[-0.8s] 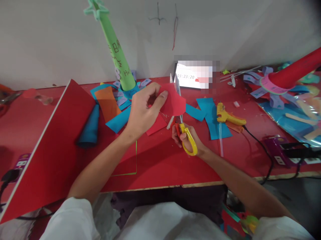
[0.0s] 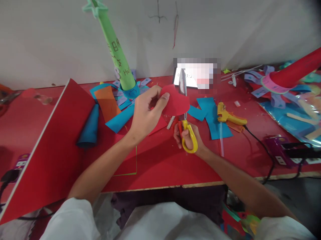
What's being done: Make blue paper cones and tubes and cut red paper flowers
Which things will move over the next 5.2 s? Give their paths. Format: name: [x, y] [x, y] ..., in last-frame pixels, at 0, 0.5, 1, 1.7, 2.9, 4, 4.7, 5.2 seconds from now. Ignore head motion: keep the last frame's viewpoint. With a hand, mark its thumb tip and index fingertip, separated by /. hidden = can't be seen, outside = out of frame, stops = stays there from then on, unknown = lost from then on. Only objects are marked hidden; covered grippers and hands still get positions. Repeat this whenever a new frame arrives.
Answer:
yellow and red scissors: [185, 120] [183, 120] [177, 123] [176, 124] [179, 123] [182, 122] [184, 122] [184, 112]
red paper flower: [174, 101] [166, 105] [161, 101] [159, 98] [164, 95] [171, 102] [169, 99] [168, 96]
left hand: [173, 92]/[157, 108] [169, 96]/[153, 105] [169, 92]/[162, 97] [167, 90]/[162, 75] [164, 91]/[166, 71] [173, 98]/[174, 78] unknown
right hand: [183, 130]/[177, 132] [187, 130]/[173, 131] [180, 136]/[170, 134] [178, 137]/[170, 135] [181, 137]/[173, 136] [181, 134]/[170, 130] [184, 131]/[173, 129] [176, 118]/[183, 121]

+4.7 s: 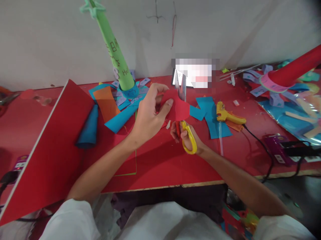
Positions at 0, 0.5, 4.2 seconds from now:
yellow and red scissors: [183, 122] [184, 111] hidden
right hand: [183, 131]/[172, 129] [175, 117]/[182, 121] unknown

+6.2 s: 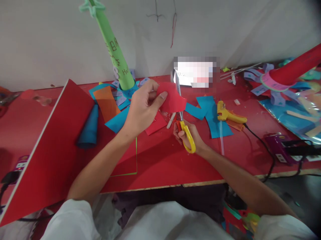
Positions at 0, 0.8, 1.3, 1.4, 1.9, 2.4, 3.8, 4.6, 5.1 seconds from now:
yellow and red scissors: [182, 120] [185, 116] [173, 116] [172, 116] [173, 117] [182, 117] stops
red paper flower: [171, 97] [173, 97] [167, 91] [166, 92] [167, 102] [175, 112] [176, 110] [181, 109] [183, 109]
left hand: [169, 93]/[162, 98] [171, 92]/[163, 100] [165, 85]/[159, 94] [167, 85]/[159, 94] [174, 95]/[149, 105] [185, 113]/[160, 120] [168, 100]/[160, 109] [170, 101]/[160, 112] [174, 105]/[167, 113]
right hand: [177, 131]/[176, 130] [182, 124]/[177, 128] [177, 122]/[180, 118] [176, 123]/[178, 116] [177, 124]/[177, 115] [182, 119]/[177, 111] [187, 112]/[188, 103] [199, 105]/[201, 116] [198, 104]/[200, 112]

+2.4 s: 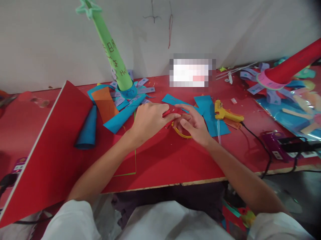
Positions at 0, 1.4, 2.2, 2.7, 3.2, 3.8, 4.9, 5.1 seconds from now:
red paper flower: [172, 112] [174, 109] [179, 109] [180, 109] [181, 109] [182, 110] [178, 115] [180, 118]
left hand: [182, 112]/[158, 119] [165, 100]/[157, 109] [167, 101]/[158, 112] [171, 105]/[165, 113] [168, 104]/[159, 114] [171, 106]/[163, 112] [168, 108]/[166, 110] [169, 108]/[167, 109]
right hand: [179, 119]/[175, 111] [184, 111]/[185, 102] [196, 105]/[198, 115] [195, 104]/[198, 112] [200, 103]/[199, 113] [200, 102]/[198, 114] [195, 108]/[195, 108] [194, 108]/[192, 110]

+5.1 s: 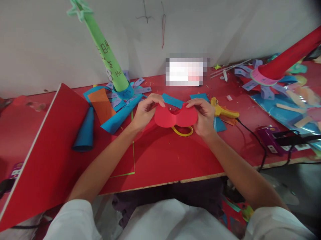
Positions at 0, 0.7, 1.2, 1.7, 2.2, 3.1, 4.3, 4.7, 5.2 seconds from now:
red paper flower: [176, 117] [173, 105] [176, 105] [173, 111] [172, 111] [178, 113] [171, 116] [167, 107] [169, 103]
left hand: [164, 107]/[163, 108] [161, 101]/[160, 105] [169, 109]/[160, 87] [163, 103]/[160, 104] [170, 110]/[161, 98] [177, 116]/[174, 110] [168, 108]/[169, 110] [174, 108]/[167, 100] [168, 103]/[160, 109]
right hand: [189, 106]/[187, 108] [187, 105]/[187, 104] [190, 103]/[195, 91] [182, 106]/[183, 103] [187, 103]/[187, 108] [184, 107]/[183, 109] [176, 112]/[177, 116] stops

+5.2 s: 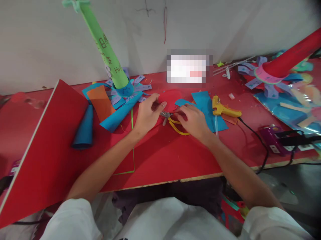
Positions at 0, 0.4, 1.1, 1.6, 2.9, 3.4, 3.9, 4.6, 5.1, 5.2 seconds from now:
yellow and red scissors: [169, 117] [167, 116] [175, 111] [172, 118] [174, 116] [178, 113] [173, 118] [174, 117] stops
red paper flower: [170, 101] [153, 88] [137, 64] [149, 71] [149, 74] [152, 76] [149, 78] [154, 83] [157, 84] [158, 86]
left hand: [169, 101]/[160, 107] [158, 89]/[148, 96] [140, 72]/[135, 81] [151, 79]/[142, 89] [153, 82]/[148, 91] [155, 85]/[151, 89] [151, 84]/[145, 91] [156, 92]/[151, 94] [163, 91]/[157, 98] [163, 93]/[159, 99]
right hand: [176, 113]/[176, 115] [181, 124]/[178, 119] [174, 120]/[175, 124] [173, 131]/[168, 127] [173, 128]/[174, 129] [178, 123]/[175, 127] [174, 130]/[168, 128] [174, 128]/[172, 128] [174, 129]/[172, 128] [173, 132]/[171, 129]

